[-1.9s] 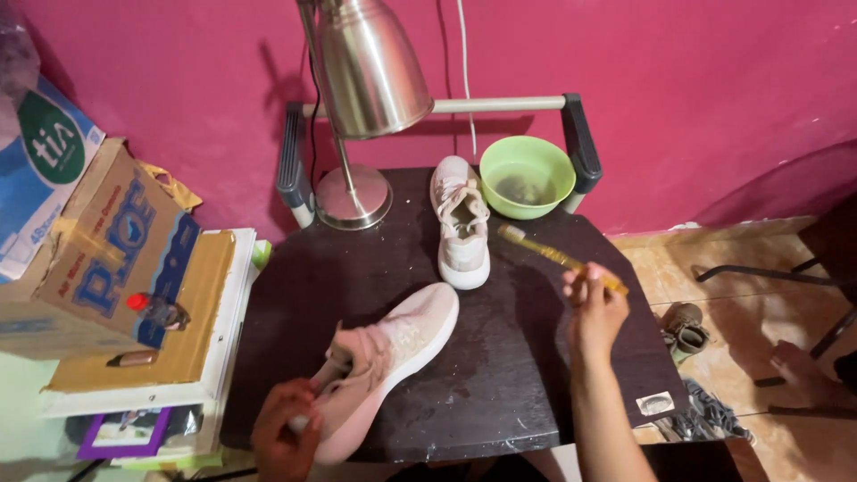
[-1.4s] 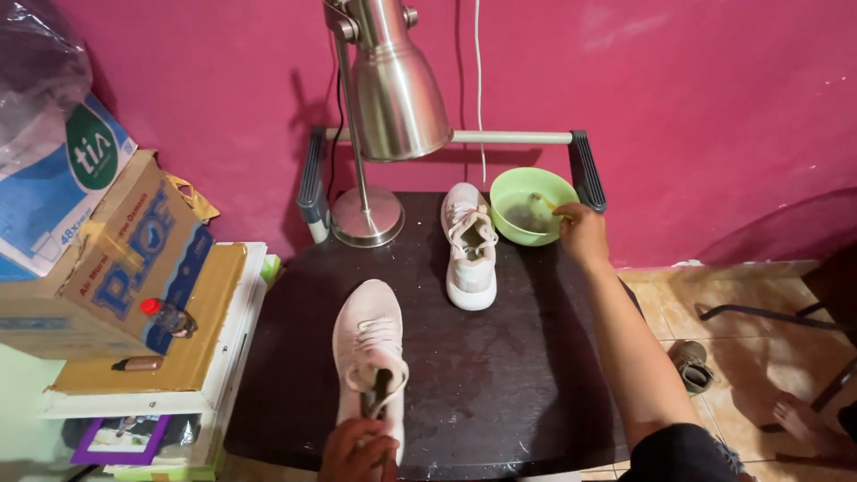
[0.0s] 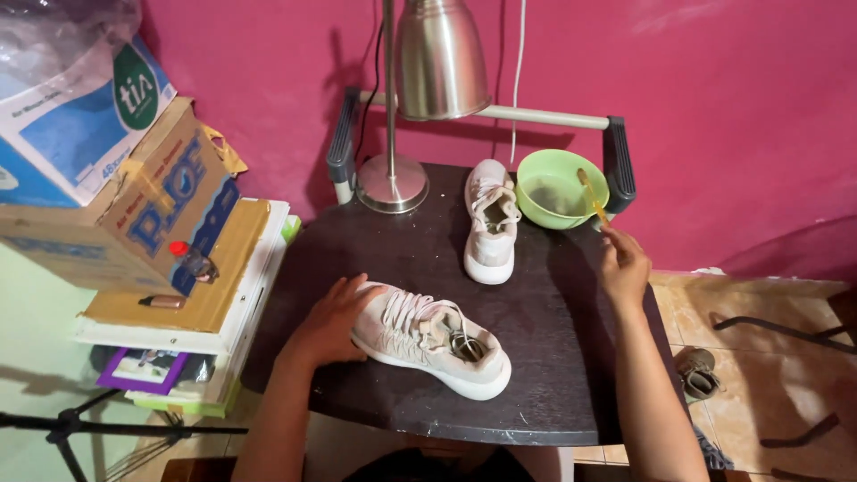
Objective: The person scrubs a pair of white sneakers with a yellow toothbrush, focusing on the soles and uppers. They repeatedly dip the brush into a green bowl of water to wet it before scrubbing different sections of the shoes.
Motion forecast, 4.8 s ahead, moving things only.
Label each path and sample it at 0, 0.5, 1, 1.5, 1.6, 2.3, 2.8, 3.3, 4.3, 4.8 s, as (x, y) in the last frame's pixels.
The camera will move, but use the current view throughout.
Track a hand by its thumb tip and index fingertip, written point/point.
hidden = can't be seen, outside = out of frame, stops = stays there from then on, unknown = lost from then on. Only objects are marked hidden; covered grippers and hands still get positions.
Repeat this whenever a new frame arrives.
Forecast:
white sneaker: (426, 339) (421, 347) (424, 339) (417, 322) (417, 321) (402, 320) (362, 295) (362, 295) (366, 303) (364, 327)
yellow toothbrush: (595, 202) (593, 205) (597, 210) (591, 207) (604, 203) (606, 216) (495, 347) (428, 376) (413, 390) (423, 395)
left hand: (363, 361)/(380, 289) (337, 367)/(366, 311) (338, 384)/(348, 347) (358, 376)/(349, 348) (356, 375)/(348, 350) (332, 364)/(334, 351) (338, 355)/(334, 344) (343, 359)/(335, 353) (335, 376)/(329, 368) (313, 397)/(312, 389)
right hand: (609, 241)/(602, 227) (605, 251)/(599, 232) (611, 251)/(603, 237) (606, 248)/(599, 232) (617, 258)/(611, 230) (621, 245)/(617, 235) (500, 404)/(489, 371) (463, 413)/(457, 400) (444, 420)/(432, 396) (452, 419)/(460, 438)

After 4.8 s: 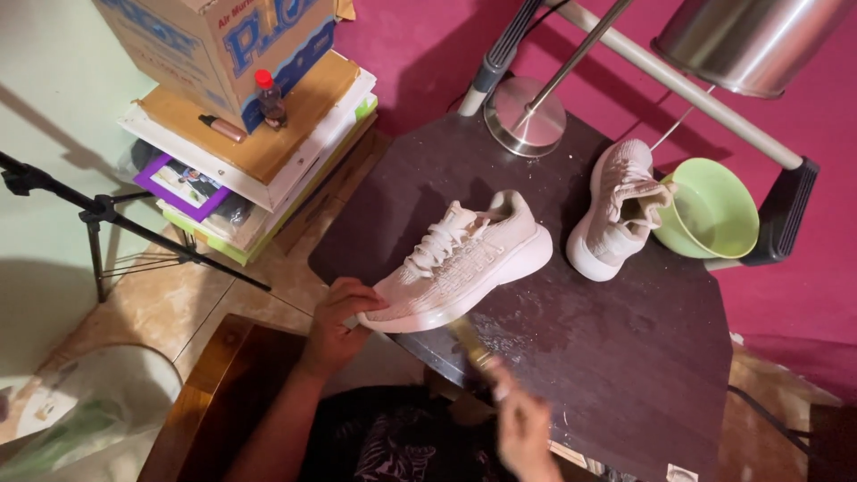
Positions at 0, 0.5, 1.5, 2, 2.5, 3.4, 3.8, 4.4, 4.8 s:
yellow toothbrush: (478, 355) (553, 312) (510, 320) (502, 320) (493, 326) (557, 313) (552, 311) (564, 298) (575, 300)
left hand: (379, 313)/(384, 307) (373, 312)/(376, 305) (365, 312)/(363, 296) (361, 308)/(361, 293) (361, 305)/(366, 292) (358, 300)/(367, 287) (354, 296)/(361, 282) stops
right hand: (502, 392)/(501, 411) (563, 366)/(567, 337) (532, 377)/(531, 349) (533, 377)/(521, 356) (521, 391)/(518, 359) (574, 362)/(569, 335) (555, 368)/(562, 339) (580, 346)/(577, 322) (591, 349)/(586, 325)

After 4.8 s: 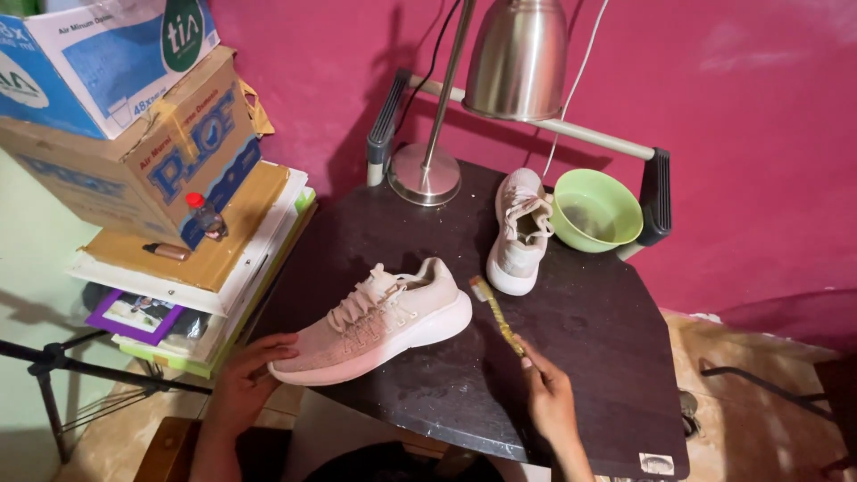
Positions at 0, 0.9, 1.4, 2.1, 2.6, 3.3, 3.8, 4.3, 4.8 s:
white sneaker: (375, 328) (375, 322) (374, 322) (385, 319) (384, 314) (388, 315) (386, 309) stops
yellow toothbrush: (499, 319) (497, 336) (501, 327) (474, 354) (457, 357) (445, 348) (450, 359) (469, 341) (442, 356)
left hand: (290, 370)/(296, 355) (288, 368)/(293, 348) (289, 370)/(292, 350) (299, 369)/(304, 351) (305, 366)/(305, 349) (311, 368)/(311, 351) (316, 365)/(314, 342) (313, 359)/(312, 344) (314, 364)/(316, 349)
right hand: (524, 360)/(517, 339) (516, 377)/(510, 359) (521, 374)/(514, 352) (491, 393)/(489, 361) (485, 400)/(480, 374) (472, 388)/(467, 365) (472, 395)/(469, 370) (488, 385)/(489, 359) (465, 397)/(463, 370)

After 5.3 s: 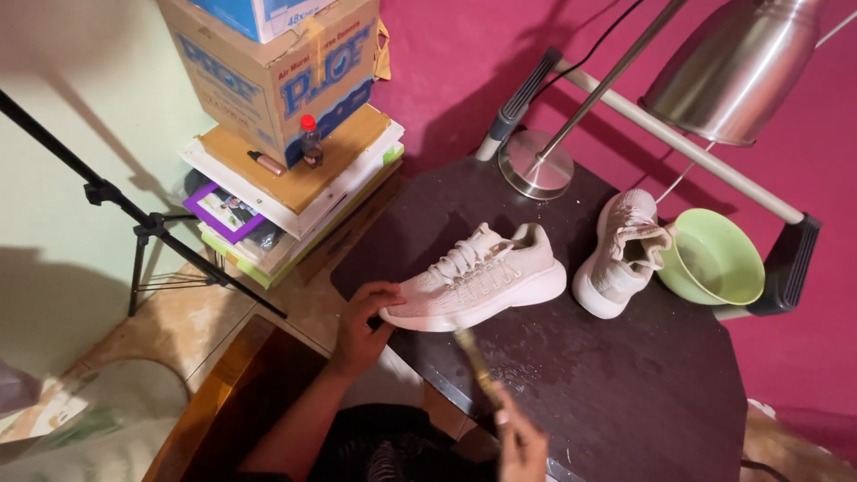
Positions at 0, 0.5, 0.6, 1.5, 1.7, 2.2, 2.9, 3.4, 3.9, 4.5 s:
yellow toothbrush: (479, 368) (463, 372) (463, 374) (488, 352) (434, 380) (476, 377) (458, 375) (461, 377) (499, 374) (468, 377)
left hand: (396, 312)/(402, 300) (407, 314)/(409, 300) (408, 312)/(410, 299) (411, 318)/(417, 300) (422, 320)/(423, 300) (415, 321)/(426, 307) (423, 324)/(423, 310) (420, 327)/(429, 315) (408, 331)/(431, 314) (418, 322)/(432, 311)
right hand: (500, 412)/(499, 385) (482, 418)/(479, 389) (485, 423)/(480, 393) (503, 411)/(510, 381) (459, 427)/(454, 394) (493, 423)/(494, 392) (482, 431)/(482, 400) (482, 433)/(486, 403) (507, 428)/(513, 398) (485, 435)/(491, 402)

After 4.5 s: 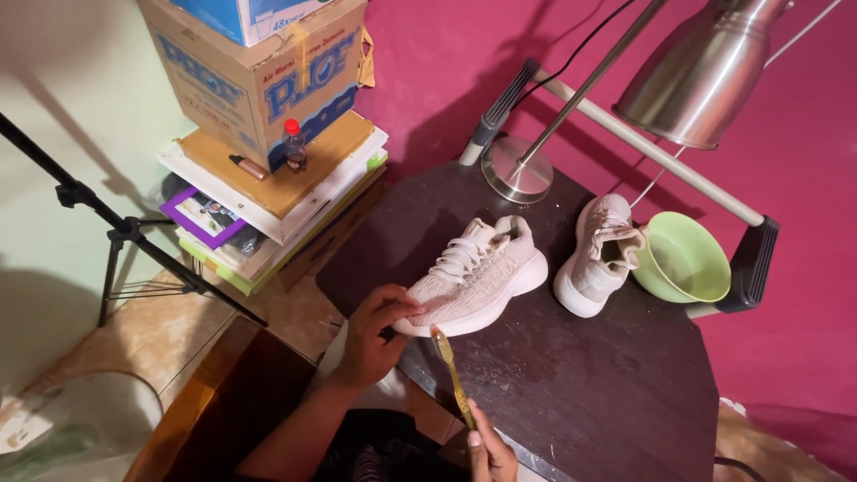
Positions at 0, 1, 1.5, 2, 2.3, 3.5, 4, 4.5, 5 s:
white sneaker: (474, 281) (507, 287) (512, 286) (513, 289) (519, 295) (562, 290) (572, 299) (557, 286) (504, 221)
yellow toothbrush: (455, 378) (678, 419) (605, 365) (615, 359) (624, 360) (620, 343) (576, 342) (622, 334) (714, 350)
left hand: (406, 322)/(421, 310) (538, 339)/(537, 315) (533, 338)/(541, 322) (536, 347)/(536, 325) (542, 347)/(540, 326) (525, 327)/(571, 277) (527, 330)/(578, 284) (509, 293)/(555, 256) (504, 130)/(536, 135)
right hand: (473, 434)/(478, 401) (753, 448)/(747, 447) (665, 368)/(654, 368) (680, 369)/(671, 368) (689, 377)/(675, 371) (681, 371)/(669, 361) (634, 364)/(621, 353) (674, 363)/(661, 352) (737, 395)/(736, 393)

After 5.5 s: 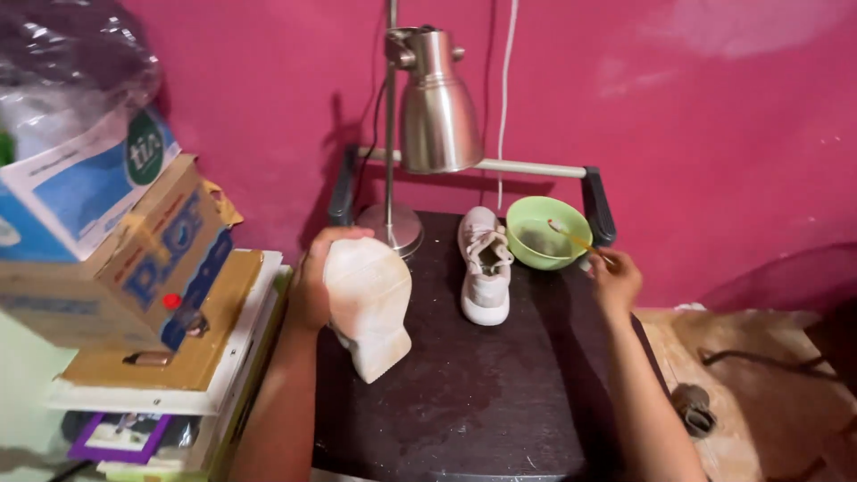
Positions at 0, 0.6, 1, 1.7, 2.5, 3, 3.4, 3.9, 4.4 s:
white sneaker: (368, 303) (384, 300) (367, 294) (383, 295) (393, 288) (383, 292) (391, 296) (377, 301) (380, 311)
yellow toothbrush: (578, 241) (567, 240) (580, 245) (591, 261) (595, 259) (558, 254) (423, 306) (418, 311) (403, 277)
left hand: (321, 240)/(363, 230) (342, 234)/(384, 230) (321, 219)/(370, 221) (334, 227)/(373, 224) (365, 229)/(393, 221) (367, 220)/(396, 214) (379, 222)/(407, 219) (371, 222)/(400, 211) (382, 233)/(412, 222)
right hand: (592, 258)/(598, 250) (587, 257)/(575, 242) (609, 267)/(608, 258) (619, 273)/(618, 273) (618, 284)/(619, 276) (565, 297)/(561, 275) (462, 332)/(444, 306) (479, 312)/(456, 306) (463, 259)/(442, 261)

